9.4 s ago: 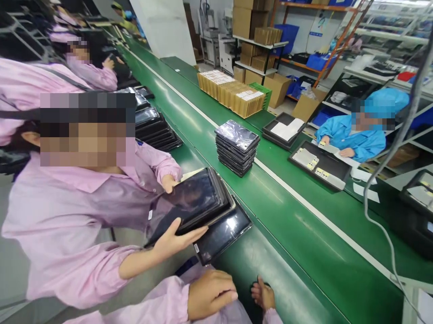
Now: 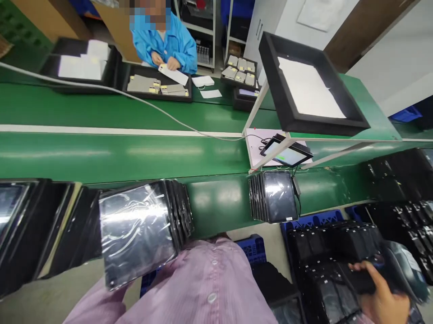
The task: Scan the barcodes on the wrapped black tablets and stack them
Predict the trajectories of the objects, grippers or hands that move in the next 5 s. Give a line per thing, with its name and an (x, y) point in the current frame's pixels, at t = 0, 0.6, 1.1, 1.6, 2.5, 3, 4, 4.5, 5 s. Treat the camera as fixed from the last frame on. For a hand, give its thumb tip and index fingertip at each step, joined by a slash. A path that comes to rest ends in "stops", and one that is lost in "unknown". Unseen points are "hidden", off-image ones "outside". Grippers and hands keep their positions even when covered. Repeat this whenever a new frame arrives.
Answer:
handheld barcode scanner: hidden (257, 286) (185, 290) (193, 234) (194, 207) (194, 196) (217, 223) (226, 250) (313, 287)
plastic-wrapped black tablet: hidden hidden (167, 217) (161, 220) (161, 220) (161, 220) (169, 220) (163, 233) (258, 243)

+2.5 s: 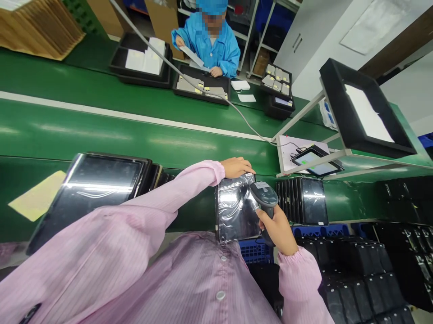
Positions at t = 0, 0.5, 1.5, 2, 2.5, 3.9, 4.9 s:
handheld barcode scanner: (264, 200) (265, 191) (276, 216) (274, 240) (348, 282) hidden (249, 189)
plastic-wrapped black tablet: (237, 209) (237, 209) (238, 207) (238, 217) (306, 238) (321, 204) (321, 204)
left hand: (246, 170)/(255, 174) (247, 170)/(255, 174) (244, 183)/(243, 172) (249, 193)/(242, 187) (293, 225)/(287, 218) (223, 184)/(217, 178) (220, 176)/(219, 174)
right hand: (257, 208)/(259, 207) (257, 198)/(259, 198) (262, 221)/(266, 223) (265, 236)/(267, 234) (342, 284)/(334, 275) unknown

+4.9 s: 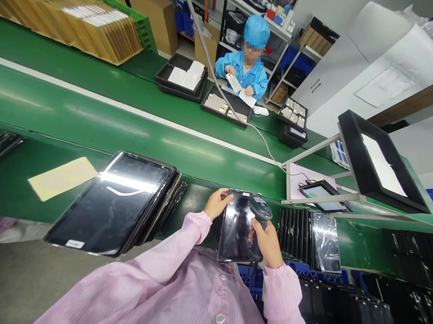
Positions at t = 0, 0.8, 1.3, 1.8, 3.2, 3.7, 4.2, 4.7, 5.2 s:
plastic-wrapped black tablet: (239, 227) (254, 212) (301, 234) (328, 246) (325, 243) stops
left hand: (234, 195)/(231, 192) (241, 200)/(239, 193) (322, 274)/(309, 249) (319, 247)/(304, 229) (275, 239)/(273, 232) (274, 239)/(274, 233) (277, 240)/(278, 234) (280, 237)/(282, 231) (284, 234)/(286, 228)
right hand: (250, 216)/(253, 222) (260, 220)/(261, 220) (329, 256)/(323, 243) (342, 248)/(338, 238) (329, 232)/(331, 221) (322, 229)/(326, 218) (320, 230)/(322, 218) (320, 228)/(323, 217) (323, 228)/(327, 218)

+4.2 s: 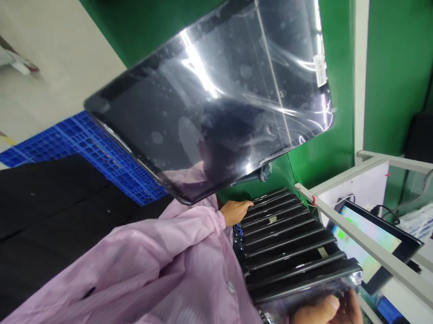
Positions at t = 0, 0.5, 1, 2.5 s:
left hand: (246, 208)/(253, 206) (252, 212)/(261, 211) (260, 217)/(269, 214) (279, 246)/(292, 247)
right hand: (327, 295)/(362, 297) (330, 293)/(362, 297) (332, 296)/(359, 297) (335, 301)/(357, 298)

